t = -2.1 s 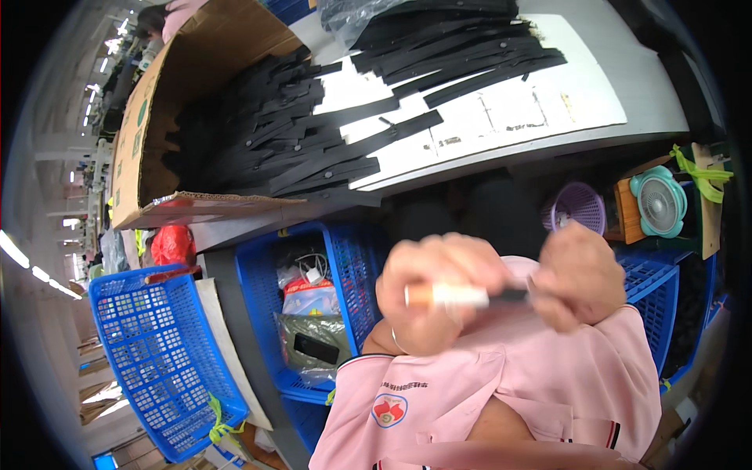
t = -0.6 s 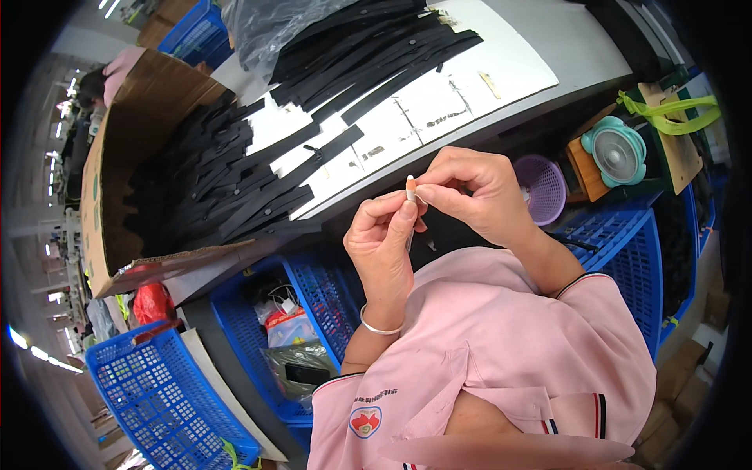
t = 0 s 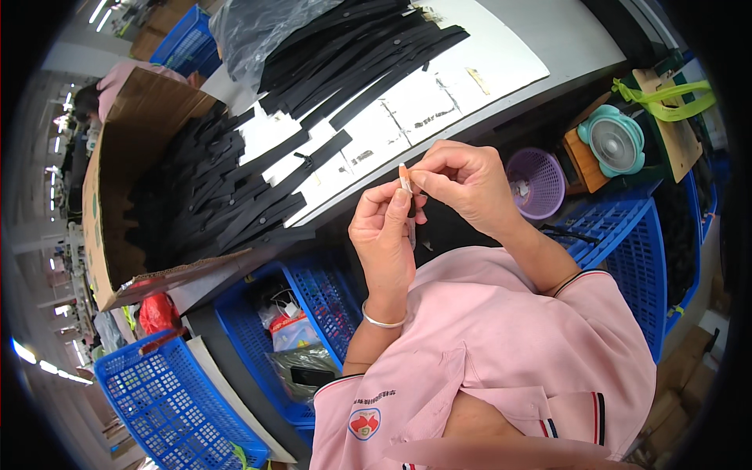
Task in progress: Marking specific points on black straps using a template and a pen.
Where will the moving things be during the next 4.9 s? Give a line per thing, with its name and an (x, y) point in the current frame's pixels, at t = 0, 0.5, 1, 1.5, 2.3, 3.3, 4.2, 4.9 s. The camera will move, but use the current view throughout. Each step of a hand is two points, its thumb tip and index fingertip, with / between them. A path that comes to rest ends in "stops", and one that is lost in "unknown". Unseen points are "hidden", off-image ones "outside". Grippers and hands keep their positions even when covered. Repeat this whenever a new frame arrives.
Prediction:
marking pen with black grip: (409, 209) (409, 204) (415, 200) (421, 211) (447, 209) (429, 209) (484, 118) (490, 138)
black zipper strap: (286, 186) (286, 186) (286, 186) (286, 186) (286, 186) (286, 186) (320, 177) (387, 124)
small scrap of tape: hidden hidden (420, 183) (418, 167) (577, 125) hidden hidden hidden
left hand: (400, 194)/(401, 184) (403, 191)/(402, 181) (410, 188)/(408, 182) (412, 193)/(418, 183) (451, 197)/(455, 188) (421, 178)/(433, 171) (371, 153)/(366, 139) (459, 154)/(457, 140)
right hand: (416, 179)/(410, 180) (416, 176)/(412, 178) (419, 173)/(418, 178) (430, 163)/(427, 165) (578, 125)/(576, 126) (471, 176)/(475, 151) (467, 116)/(464, 113) (484, 135)/(478, 139)

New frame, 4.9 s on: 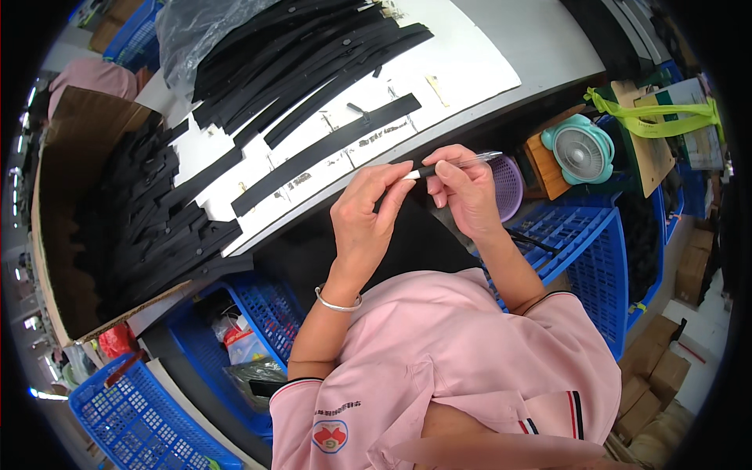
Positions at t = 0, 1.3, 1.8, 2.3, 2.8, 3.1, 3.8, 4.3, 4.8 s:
marking pen with black grip: (447, 166) (440, 130) (445, 125) (456, 106) (453, 121) (447, 125) (345, 126) (310, 137) (308, 144)
black zipper strap: (325, 148) (319, 151) (336, 140) (339, 137) (340, 141) (335, 141) (333, 144) (341, 141) (341, 141)
left hand: (408, 184)/(407, 168) (327, 191)/(302, 165) (324, 194)/(294, 167) (277, 182)/(274, 171) (279, 187)/(273, 174) (303, 201)/(284, 180) (309, 197)/(284, 177) stops
right hand: (440, 161)/(432, 165) (421, 120)/(414, 108) (434, 116)/(426, 96) (431, 101)/(426, 82) (432, 100)/(429, 84) (432, 112)/(426, 93) (313, 138)/(307, 136) (286, 158)/(290, 157) (287, 162)/(292, 159)

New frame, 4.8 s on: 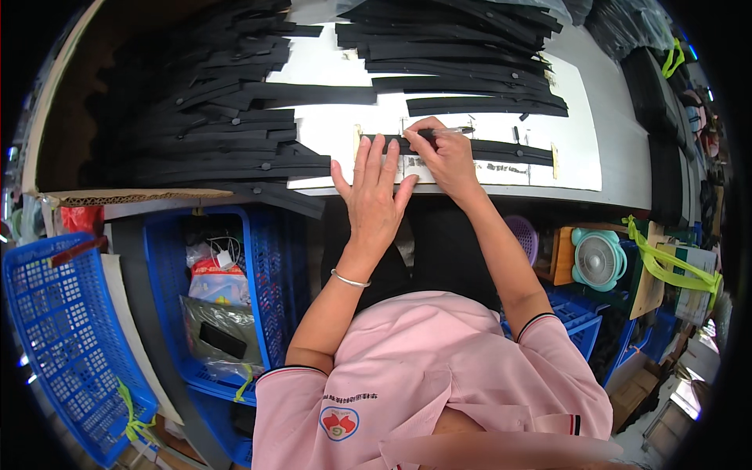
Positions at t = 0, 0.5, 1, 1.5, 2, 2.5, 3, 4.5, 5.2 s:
marking pen with black grip: (437, 133) (435, 135) (514, 135) (505, 137) (493, 139) (491, 144) (558, 145) (538, 154) (562, 158)
left hand: (412, 179)/(394, 146) (410, 179)/(394, 145) (406, 180)/(390, 145) (406, 179)/(391, 142) (461, 183)/(459, 154) (457, 183)/(458, 155) (451, 183)/(454, 155) (511, 166)/(516, 153) (400, 119)/(415, 90)
right hand: (409, 136)/(410, 135) (407, 146)/(410, 148) (481, 131)/(479, 137) (477, 133)/(475, 137) (472, 137)/(472, 141) (469, 146)/(471, 149) (532, 140)/(528, 144) (525, 152)/(523, 159) (541, 147)/(539, 149)

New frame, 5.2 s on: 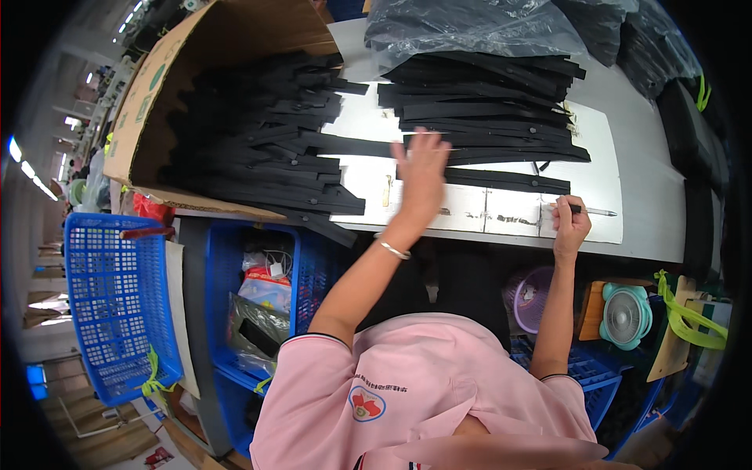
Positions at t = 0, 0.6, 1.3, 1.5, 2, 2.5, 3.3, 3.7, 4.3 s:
marking pen with black grip: (582, 210) (580, 210) (546, 202) (557, 202) (523, 256) (555, 243) (530, 231) (464, 186) (462, 189)
black zipper strap: (329, 145) (391, 129) (427, 168) (463, 188) (459, 202) (474, 199) (474, 201) stops
left hand: (431, 171)/(444, 145) (389, 121)/(397, 112) (415, 154)/(414, 130) (424, 165)/(423, 158) (416, 185)/(416, 177) (385, 210)/(366, 193) (422, 226)/(416, 199) stops
right hand: (561, 199)/(559, 201) (558, 194)/(557, 189) (539, 187)/(541, 177) (547, 188)/(546, 178) (523, 233)/(531, 219) (542, 232)/(555, 205) (511, 208)/(509, 190) (440, 186)/(440, 185) (434, 190)/(437, 194)

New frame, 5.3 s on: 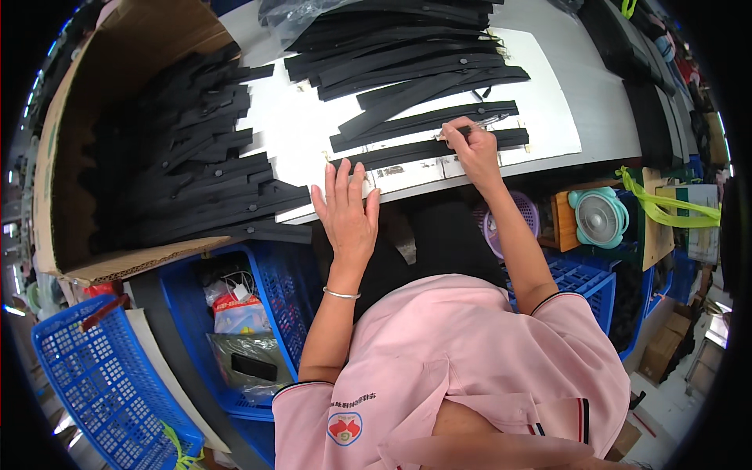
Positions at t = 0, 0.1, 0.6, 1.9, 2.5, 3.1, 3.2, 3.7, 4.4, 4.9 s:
marking pen with black grip: (470, 128) (467, 131) (460, 131) (519, 126) (516, 130) (524, 134) (524, 136) (456, 90) hidden hidden
black zipper strap: (427, 149) (427, 149) (427, 149) (427, 149) (427, 149) (431, 146) (425, 132) (404, 98) hidden hidden
pile of black zipper straps: (399, 56) (399, 56) (399, 56) (399, 56) (399, 56) (399, 56) (399, 56) (404, 52) (399, 10) outside
clear plastic bag: (300, 14) (300, 14) (300, 14) (300, 14) (300, 14) (300, 14) (300, 14) (300, 14) outside outside
left hand: (375, 193)/(360, 167) (374, 193)/(359, 168) (427, 157)/(423, 151) (478, 149)/(477, 140) (480, 146)/(481, 140) (478, 144)/(480, 113) (469, 131)/(463, 85) (394, 21)/outside outside outside
right hand: (445, 127)/(445, 135) (442, 130)/(442, 138) (437, 130)/(440, 135) (496, 122)/(491, 128) (494, 126)/(490, 131) (502, 130)/(497, 135) (504, 127)/(498, 127) (438, 108)/(435, 68) (397, 8)/outside outside

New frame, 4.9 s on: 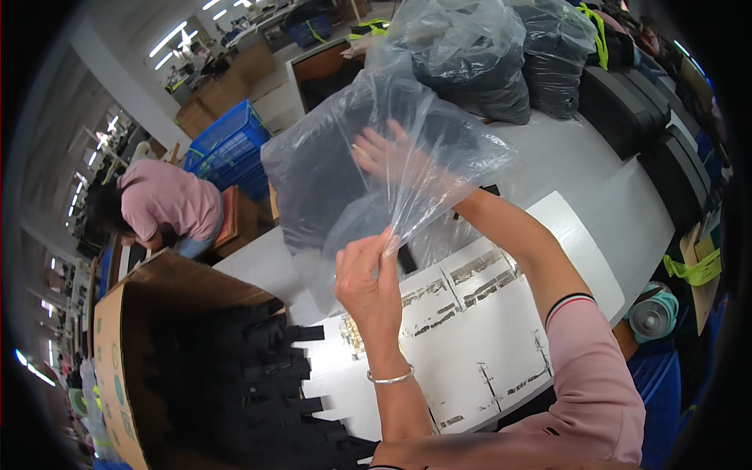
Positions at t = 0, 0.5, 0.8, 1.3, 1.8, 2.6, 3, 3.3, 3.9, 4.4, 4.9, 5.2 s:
marking pen with black grip: hidden hidden hidden hidden hidden (499, 304) (500, 300) (496, 292) (503, 297) (424, 441) (495, 409) (515, 401)
black zipper strap: hidden hidden hidden hidden hidden outside outside outside (322, 464) (326, 463) (405, 440) (438, 423)
pile of black zipper straps: (394, 164) (376, 143) (380, 137) (368, 151) (365, 168) (365, 168) (365, 168) (365, 168) hidden hidden hidden hidden
clear plastic bag: (376, 164) (394, 150) (400, 149) (357, 179) (347, 188) (347, 196) (408, 305) stops
left hand: (391, 244)/(387, 232) (376, 250)/(369, 233) (383, 250)/(377, 231) (395, 250)/(390, 235) (395, 250)/(388, 234) (389, 239)/(380, 227) (459, 272)/(444, 252) (463, 385)/(454, 371) (363, 413)/(319, 407) (373, 444)/(363, 428) (442, 428)/(426, 412) (478, 416)/(465, 395)
right hand: (376, 170)/(357, 155) (330, 130)/(315, 117) (336, 123)/(320, 110) (342, 146)/(319, 131) (354, 189)/(325, 172) (487, 310)/(483, 288) (489, 301)/(482, 282) (485, 293)/(478, 270) (487, 295)/(484, 275) (407, 431)/(398, 426) (486, 392)/(478, 393) (499, 392)/(502, 383)

